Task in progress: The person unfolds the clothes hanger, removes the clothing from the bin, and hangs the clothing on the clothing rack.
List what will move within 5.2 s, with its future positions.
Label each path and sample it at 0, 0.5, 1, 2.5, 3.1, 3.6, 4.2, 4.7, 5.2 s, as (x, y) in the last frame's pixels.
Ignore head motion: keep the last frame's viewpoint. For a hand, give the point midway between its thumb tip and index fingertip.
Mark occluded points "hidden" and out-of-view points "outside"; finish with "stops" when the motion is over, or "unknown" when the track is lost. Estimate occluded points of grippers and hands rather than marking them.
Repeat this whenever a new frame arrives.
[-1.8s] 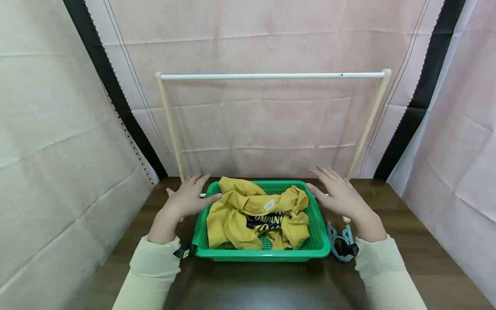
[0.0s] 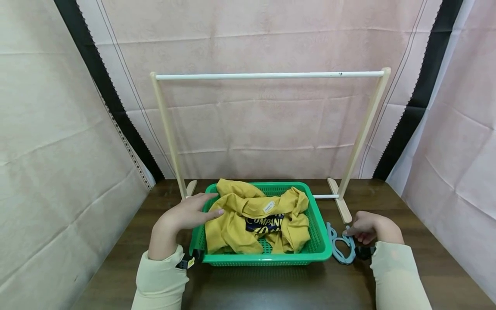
blue folding clothes hanger: (342, 246) (348, 254) (347, 253) (290, 188) (278, 193) (274, 193) stops
left hand: (220, 202) (220, 203) (219, 204) (249, 185) (266, 189) (261, 188) stops
right hand: (348, 233) (345, 232) (344, 229) (300, 171) (288, 176) (282, 188) stops

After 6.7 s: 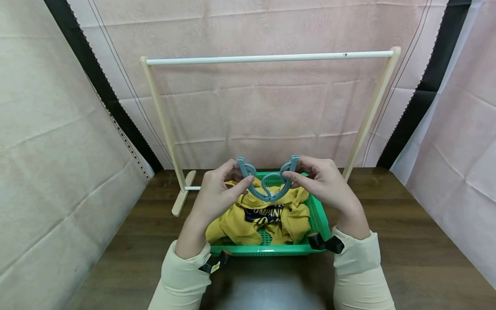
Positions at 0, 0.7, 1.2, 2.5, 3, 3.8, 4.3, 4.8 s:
left hand: (250, 176) (241, 179) (245, 188) (249, 197) (248, 198) (245, 197) (244, 196) (241, 195)
right hand: (285, 175) (290, 172) (290, 173) (293, 165) (295, 166) (301, 170) (304, 168) (307, 169)

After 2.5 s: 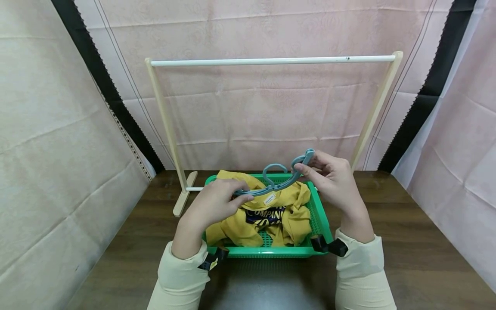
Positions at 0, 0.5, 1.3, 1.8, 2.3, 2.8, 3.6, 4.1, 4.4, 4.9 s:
blue folding clothes hanger: (273, 186) (274, 186) (271, 184) (269, 183) (266, 181) (264, 179) (266, 181) (265, 180) (265, 178) (264, 176)
left hand: (250, 198) (250, 199) (247, 198) (245, 198) (243, 196) (241, 195) (242, 196) (242, 194) stops
right hand: (295, 167) (297, 168) (303, 172) (306, 170) (309, 171) (311, 171) (302, 183) (295, 185) stops

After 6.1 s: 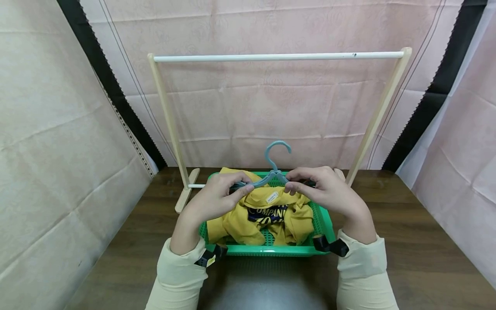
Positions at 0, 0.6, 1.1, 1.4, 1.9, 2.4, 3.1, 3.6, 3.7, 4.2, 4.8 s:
blue folding clothes hanger: (275, 173) (276, 175) (276, 175) (276, 172) (282, 175) (283, 175) (284, 174) (293, 171) (296, 170) (288, 182) (289, 181)
left hand: (251, 190) (251, 192) (251, 193) (252, 191) (252, 191) (250, 192) (246, 185) (233, 175) (232, 173) (238, 173) (249, 195)
right hand: (285, 186) (285, 188) (284, 189) (280, 183) (281, 182) (280, 181) (282, 181) (291, 178) (294, 176) (287, 187) (289, 186)

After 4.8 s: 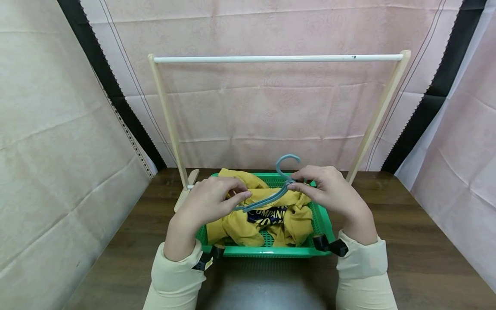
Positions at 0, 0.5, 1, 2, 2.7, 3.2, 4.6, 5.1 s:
blue folding clothes hanger: (289, 183) (299, 175) (298, 168) (297, 166) (287, 169) (286, 174) (290, 168) (291, 168)
left hand: (249, 196) (246, 196) (247, 200) (264, 216) (242, 168) (245, 178) (238, 172) (232, 167)
right hand: (289, 187) (298, 181) (297, 171) (288, 162) (283, 173) (282, 178) (288, 175) (291, 175)

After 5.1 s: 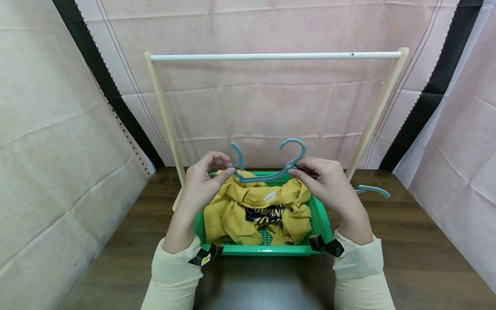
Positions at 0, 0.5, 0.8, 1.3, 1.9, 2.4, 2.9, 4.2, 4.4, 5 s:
blue folding clothes hanger: (289, 167) (280, 177) (270, 183) (276, 179) (283, 173) (284, 172) (284, 175) (340, 162) stops
left hand: (230, 166) (256, 175) (257, 174) (247, 176) (253, 189) (249, 190) (245, 193) (242, 195) (240, 199) (235, 195)
right hand: (289, 173) (278, 182) (269, 191) (274, 187) (281, 178) (282, 178) (283, 180) (341, 171) stops

